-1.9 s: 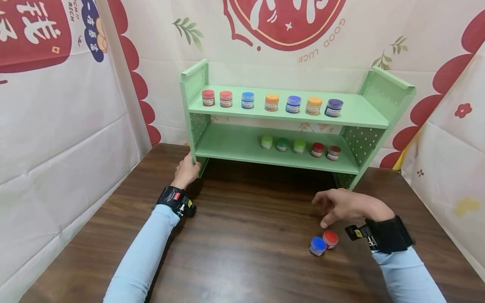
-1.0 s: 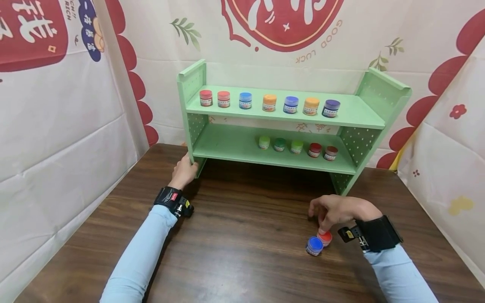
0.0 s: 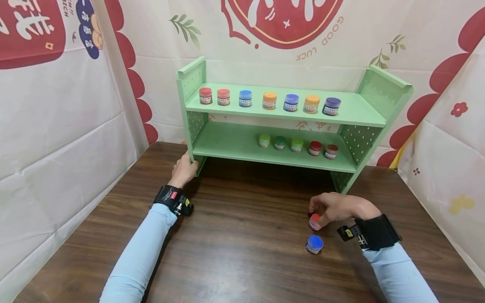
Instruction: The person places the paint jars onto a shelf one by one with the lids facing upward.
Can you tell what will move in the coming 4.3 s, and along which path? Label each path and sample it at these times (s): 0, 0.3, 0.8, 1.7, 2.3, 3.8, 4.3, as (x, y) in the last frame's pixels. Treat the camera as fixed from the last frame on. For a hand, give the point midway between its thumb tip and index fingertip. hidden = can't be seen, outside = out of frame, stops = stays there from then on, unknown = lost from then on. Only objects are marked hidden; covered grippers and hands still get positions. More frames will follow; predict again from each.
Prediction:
paint jar with red lid: (315, 221) (313, 217) (314, 216) (313, 210) (313, 209) (311, 206) (301, 201)
right hand: (321, 220) (321, 218) (320, 216) (318, 210) (319, 207) (317, 205) (308, 196)

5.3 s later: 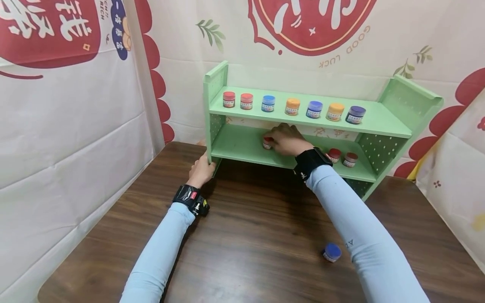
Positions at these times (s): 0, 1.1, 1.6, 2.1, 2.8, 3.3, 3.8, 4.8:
paint jar with blue lid: (331, 252) (331, 252) (331, 252) (332, 253) (328, 245) (320, 225) (319, 220) (318, 216)
right hand: (275, 143) (309, 179) (327, 224) (336, 242) (336, 240) (325, 220) (325, 217) (325, 212)

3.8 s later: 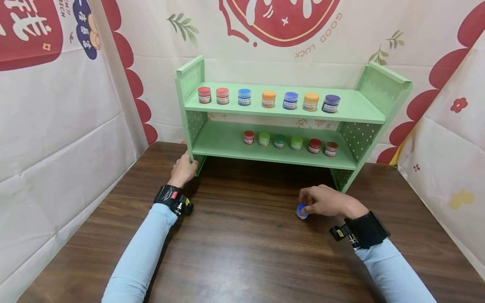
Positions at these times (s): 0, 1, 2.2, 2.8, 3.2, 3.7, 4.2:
paint jar with blue lid: (302, 211) (302, 207) (286, 202) (238, 148) (235, 139) stops
right hand: (307, 208) (307, 204) (292, 196) (245, 146) (240, 138) (241, 135) unknown

